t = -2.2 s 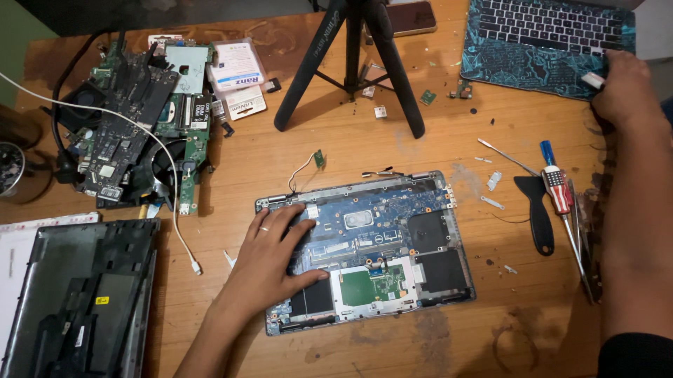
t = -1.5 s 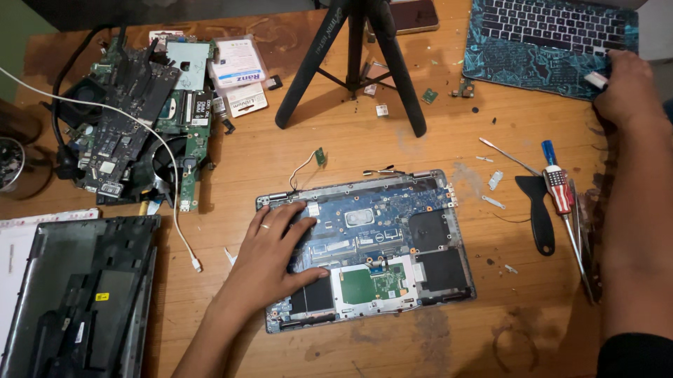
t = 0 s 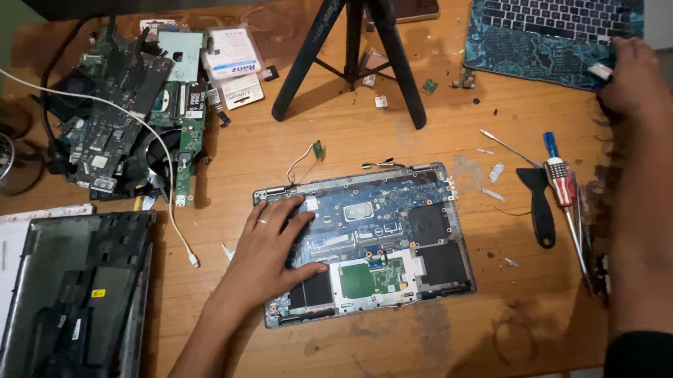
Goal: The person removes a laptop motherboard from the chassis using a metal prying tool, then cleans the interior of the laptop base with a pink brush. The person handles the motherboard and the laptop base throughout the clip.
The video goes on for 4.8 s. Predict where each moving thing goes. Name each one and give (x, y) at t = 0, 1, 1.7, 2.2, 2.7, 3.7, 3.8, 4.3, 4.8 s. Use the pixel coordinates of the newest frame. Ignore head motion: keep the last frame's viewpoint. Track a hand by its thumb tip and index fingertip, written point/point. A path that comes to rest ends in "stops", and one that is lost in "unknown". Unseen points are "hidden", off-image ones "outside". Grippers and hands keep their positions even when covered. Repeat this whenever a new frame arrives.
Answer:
pink toothbrush: (602, 71) (380, 219) (328, 264) (327, 259) (333, 258) (321, 278) (319, 278) (333, 276) (326, 282)
left hand: (324, 271)/(308, 216) (231, 214)/(224, 205) (251, 216)/(249, 215) (256, 218)/(252, 217) (258, 220)/(255, 219) (277, 219)/(273, 218) (280, 222)/(276, 222) stops
right hand: (607, 85)/(619, 42) (389, 230)/(382, 210) (358, 273)/(343, 259) (356, 273)/(342, 256) (357, 275)/(342, 258) (351, 283)/(340, 272) (351, 282)/(339, 271) (361, 282)/(349, 269) (363, 286)/(344, 272)

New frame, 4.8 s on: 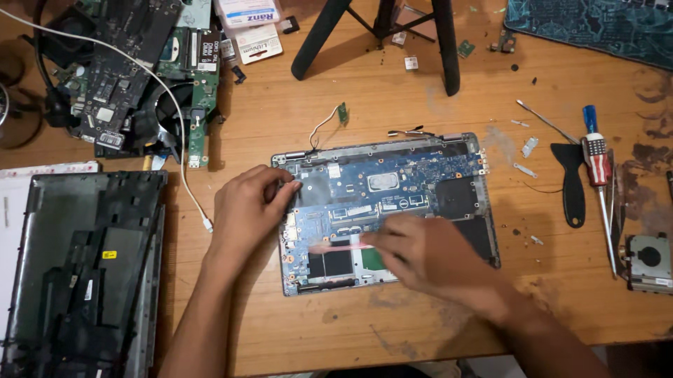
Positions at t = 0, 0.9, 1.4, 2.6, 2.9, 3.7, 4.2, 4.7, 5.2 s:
pink toothbrush: (345, 247) (386, 210) (392, 205) (368, 213) (385, 210) (402, 204) (391, 209) (381, 209) (372, 214)
left hand: (296, 185)/(289, 182) (297, 185)/(288, 182) (296, 186)/(288, 183) (323, 248)/(308, 172) stops
right hand: (383, 252)/(364, 238) (417, 214)/(404, 204) (421, 208)/(409, 198) (405, 219)/(392, 207) (414, 214)/(404, 203) (434, 207)/(420, 195) (418, 213)/(404, 199) (412, 215)/(396, 206) (405, 223)/(391, 212)

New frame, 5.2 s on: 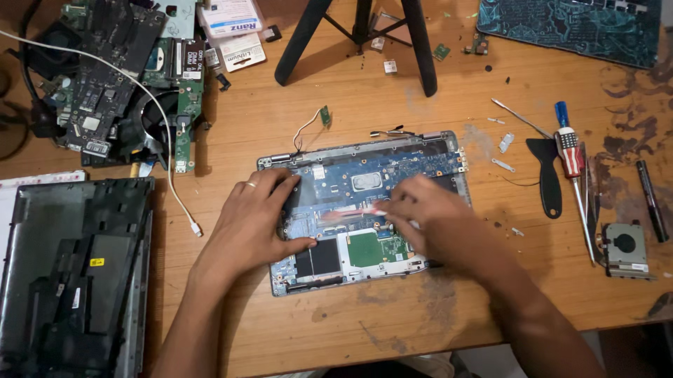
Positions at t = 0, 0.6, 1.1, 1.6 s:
pink toothbrush: (357, 213) (355, 214) (373, 208) (380, 206)
right hand: (390, 221)/(376, 211) (391, 221)/(380, 209) (408, 216)/(393, 204) (414, 213)/(401, 201)

